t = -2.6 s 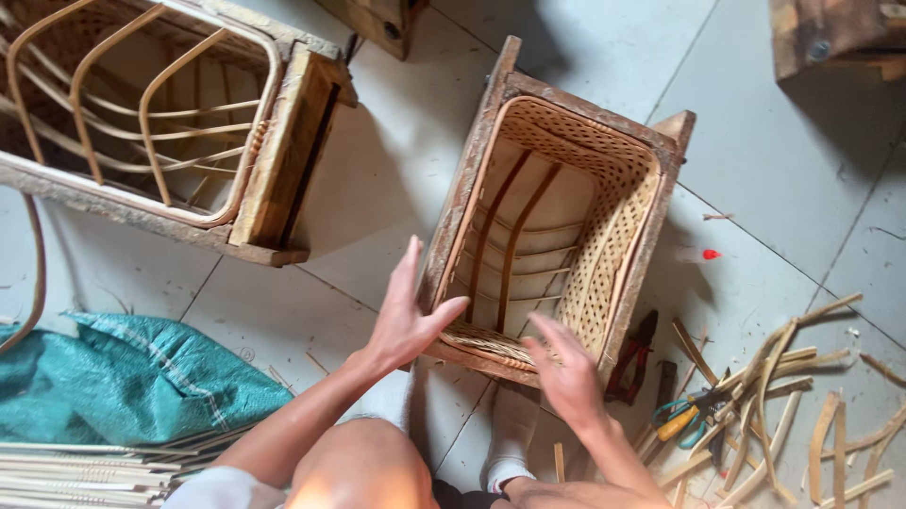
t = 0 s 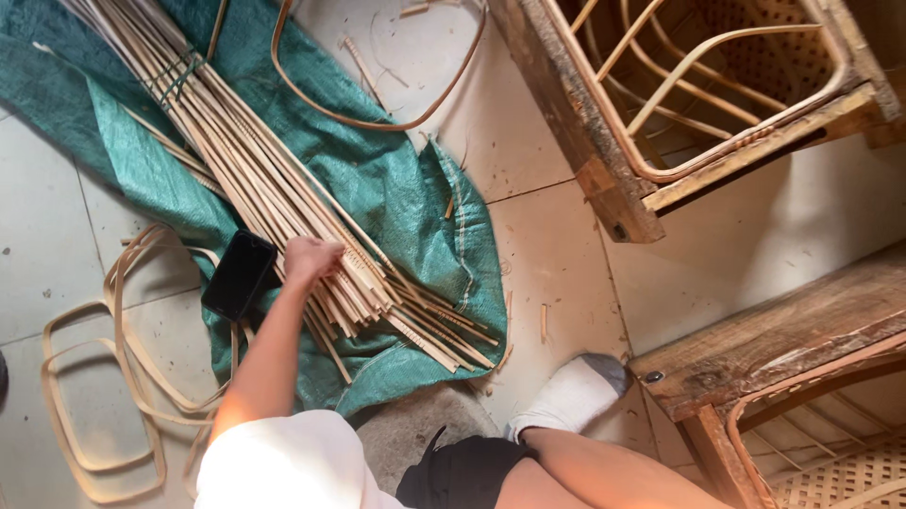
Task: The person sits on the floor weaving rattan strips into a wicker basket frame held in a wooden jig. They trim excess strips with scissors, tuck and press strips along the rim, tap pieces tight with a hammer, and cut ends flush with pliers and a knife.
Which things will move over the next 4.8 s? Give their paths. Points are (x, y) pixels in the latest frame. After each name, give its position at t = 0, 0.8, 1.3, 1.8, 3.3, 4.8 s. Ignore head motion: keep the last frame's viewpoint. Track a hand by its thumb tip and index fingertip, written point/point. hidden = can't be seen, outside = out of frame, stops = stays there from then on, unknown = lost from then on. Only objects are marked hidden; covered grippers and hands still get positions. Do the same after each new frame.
wooden jig with wicker basket: (807, 417) (807, 417) (807, 417) (807, 417) (807, 417) (866, 464)
long rattan rim strip: hidden hidden (495, 275) (679, 385) outside outside
left hand: (346, 243)/(339, 253) (358, 242)/(352, 245) (690, 416)/(696, 410) (418, 186)/(421, 179) (668, 362)/(690, 305) (748, 406)/(832, 387)

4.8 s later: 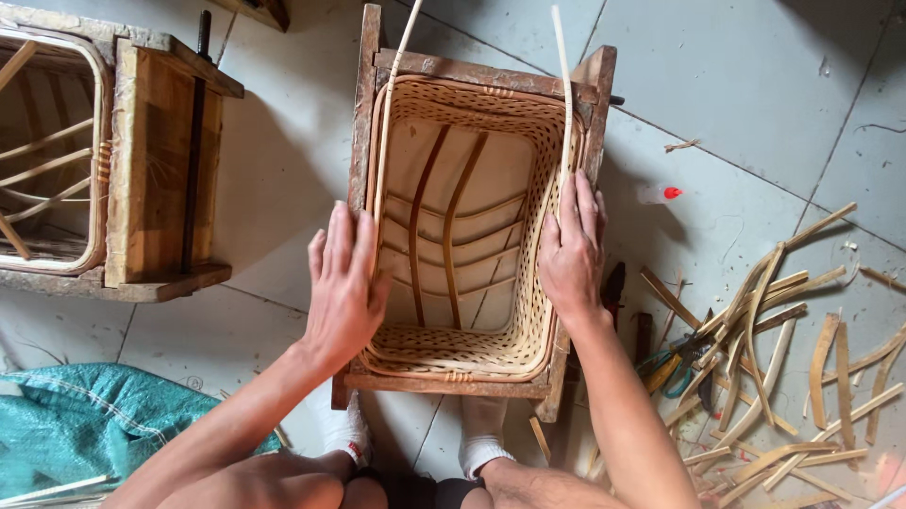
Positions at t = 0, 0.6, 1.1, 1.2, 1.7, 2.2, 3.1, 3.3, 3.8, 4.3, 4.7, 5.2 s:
long rattan rim strip: (456, 370) (453, 375) (423, 378) (422, 375) (443, 379) (447, 376) (446, 381) (445, 382) (442, 386) (451, 375) (467, 374) (485, 367)
left hand: (381, 280)/(374, 226) (429, 368)/(403, 362) (502, 401)/(514, 364) (502, 400)/(514, 363) (538, 61)/(568, 15) (460, 140)/(447, 133) (473, 138)/(481, 127) (508, 125)/(511, 81) (544, 141)/(514, 81) (463, 102)/(429, 21) (376, 143)/(370, 76) (376, 156)/(372, 82)
right hand: (552, 212)/(571, 173) (551, 223)/(572, 182) (544, 225)/(566, 186) (545, 224)/(565, 184) (546, 228)/(562, 189) (515, 238)/(612, 193) (559, 161)/(581, 139) (564, 164)/(582, 138) (559, 156)/(574, 140) (547, 288)/(559, 259) (370, 374)/(381, 359) (399, 390)/(399, 356)

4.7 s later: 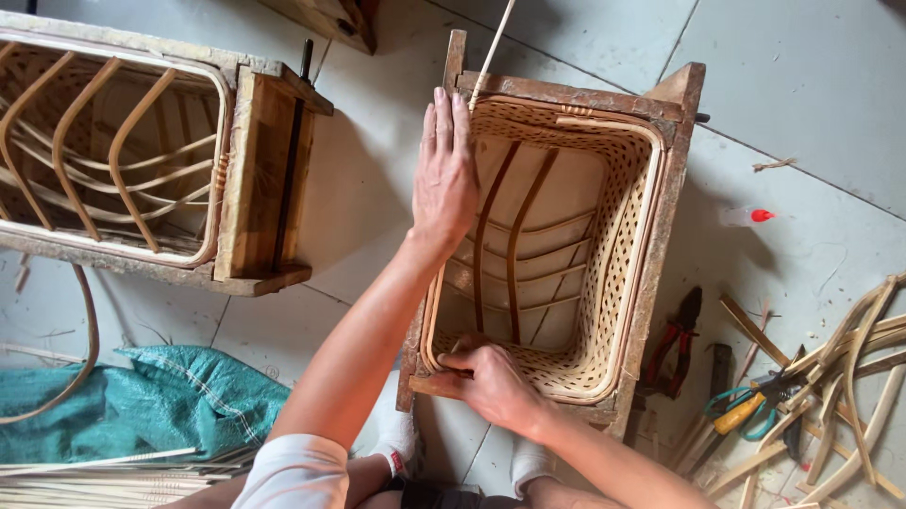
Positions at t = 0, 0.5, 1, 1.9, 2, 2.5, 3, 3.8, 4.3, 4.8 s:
long rattan rim strip: (531, 393) (551, 388) (517, 387) (517, 389) (517, 389) (517, 381) (543, 391) (521, 394) (521, 397) (514, 399)
left hand: (451, 157)/(451, 93) (451, 169)/(453, 98) (449, 176)/(450, 108) (470, 136)/(430, 100) (464, 126)/(444, 114) (475, 124)/(447, 110) (476, 121)/(450, 108) (459, 137)/(436, 118) (488, 146)/(503, 93) (514, 144)/(534, 121)
right hand: (433, 383)/(444, 369) (460, 402)/(462, 368) (500, 87)/(513, 67) (515, 123)/(524, 124) (517, 120)/(524, 123) (435, 294)/(439, 311) (444, 372)/(451, 357) (579, 136)/(582, 104) (574, 134)/(574, 123) (564, 131)/(566, 114)

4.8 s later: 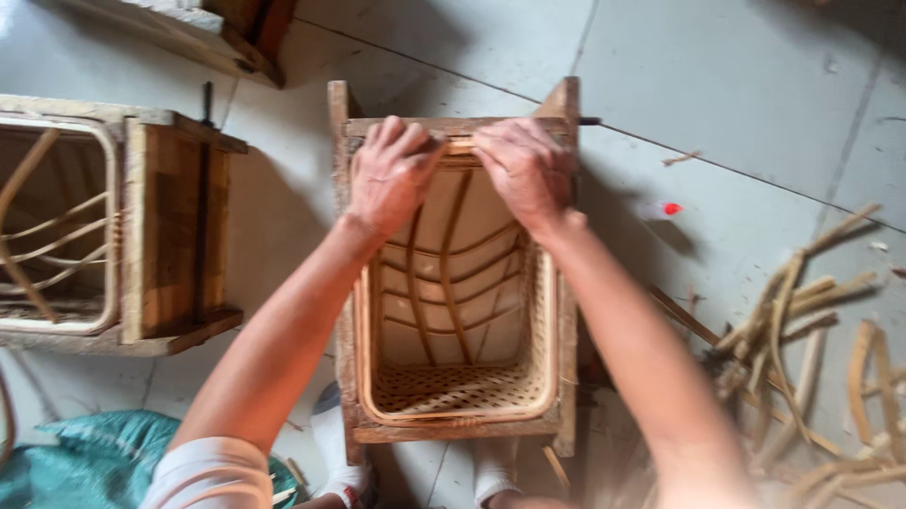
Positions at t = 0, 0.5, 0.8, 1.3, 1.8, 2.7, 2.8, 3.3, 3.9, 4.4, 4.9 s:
long rattan rim strip: (457, 416) (441, 426) (437, 423) (429, 424) (435, 422) (442, 419) (442, 420) (458, 418) (465, 407) stops
yellow-handled pruning shears: (698, 383) (698, 383) (698, 383) (698, 383) (698, 383) (684, 384) (684, 381) (713, 301) (769, 328) (495, 246) (488, 223)
dark-handled knife: hidden (647, 456) (647, 456) (644, 460) (692, 493) stops
left hand: (429, 165)/(444, 142) (402, 158)/(414, 152) (398, 156)/(409, 154) (399, 152)/(406, 146) (401, 145)/(410, 146) (406, 147)/(417, 148) (406, 149)/(422, 147) (415, 157)/(437, 141) (438, 158)/(453, 130) (446, 156)/(461, 130) (443, 167)/(463, 139)
right hand: (473, 149)/(472, 133) (747, 377)/(748, 366) (685, 392)/(711, 388) (645, 451)/(655, 442) (719, 392)/(734, 384) (710, 392)/(721, 374) (710, 382)/(720, 366) (696, 292)/(747, 267) (756, 350)/(766, 350) (476, 272)/(477, 275) (475, 249)/(475, 250)

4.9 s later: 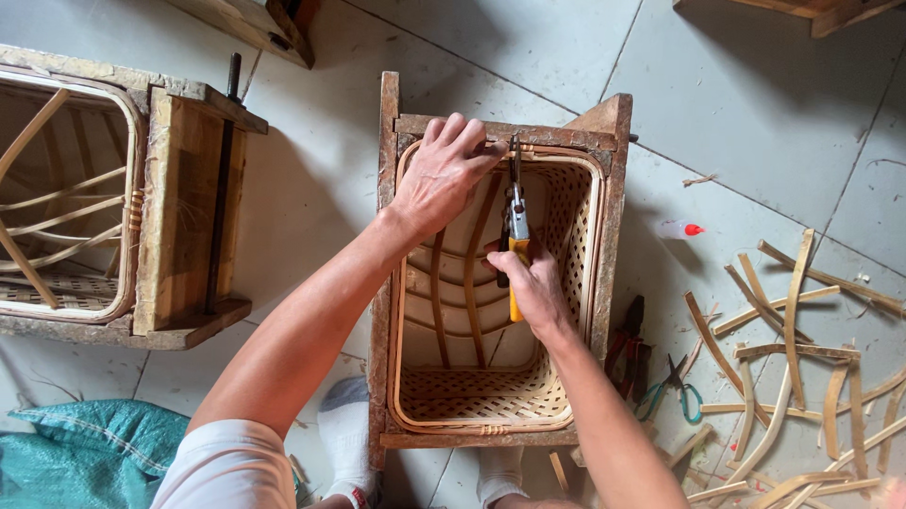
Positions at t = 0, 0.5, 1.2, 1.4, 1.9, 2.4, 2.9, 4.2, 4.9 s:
yellow-handled pruning shears: (517, 233) (506, 226) (710, 342) (704, 346) (709, 340) stops
left hand: (477, 173)/(501, 147) (472, 170)/(498, 147) (458, 184)/(509, 153) (488, 175)/(503, 161) (483, 185)/(488, 158) (477, 205)/(494, 187) (479, 202)/(494, 187) (497, 182)/(487, 174) (492, 185)/(485, 176)
right hand: (500, 258)/(496, 257) (491, 261)/(500, 267) (683, 354)/(732, 348) (695, 310)/(729, 292) (505, 150)/(494, 171) (504, 180)/(507, 182) (507, 179)/(507, 181) (569, 210)/(613, 178) (573, 420)/(580, 413)

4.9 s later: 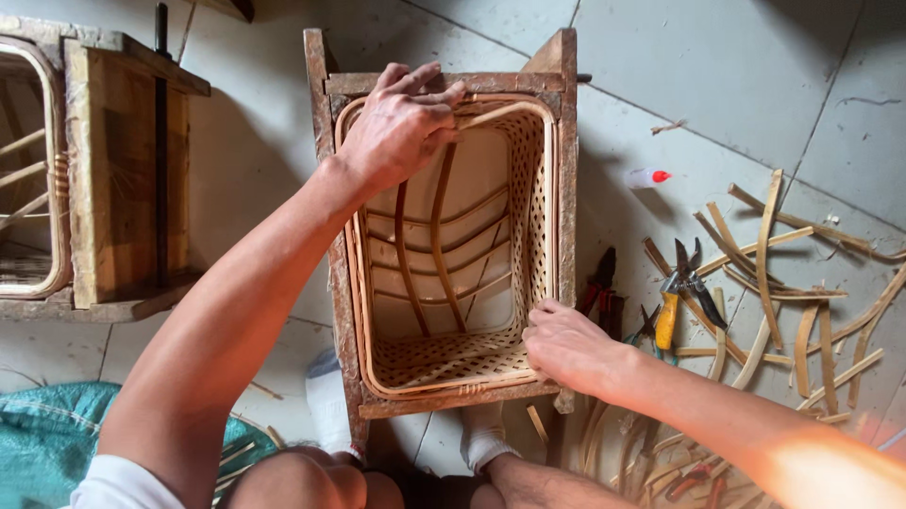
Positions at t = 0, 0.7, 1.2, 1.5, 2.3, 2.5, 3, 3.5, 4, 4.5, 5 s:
wooden-handled hammer: hidden hidden (555, 413) (628, 414) (511, 425) (515, 422) (651, 376) (556, 336) (520, 329) (443, 350) (608, 267)
left hand: (451, 138)/(443, 128) (445, 137)/(441, 135) (422, 137)/(419, 131) (428, 131)/(428, 128) (451, 134)/(443, 122) (454, 136)/(448, 121) (446, 137)/(449, 121) (453, 141)/(447, 131) (457, 138)/(448, 126) (458, 131)/(458, 119) (448, 137)/(442, 127)
right hand: (547, 373)/(553, 366) (543, 361)/(542, 332) (564, 377)/(570, 366) (614, 422)/(614, 413) (529, 437)/(518, 397) (539, 438)/(525, 395) (638, 407)/(655, 390) (574, 359)/(581, 344) (523, 353)/(528, 316) (450, 377)/(452, 342) (590, 296)/(591, 283)

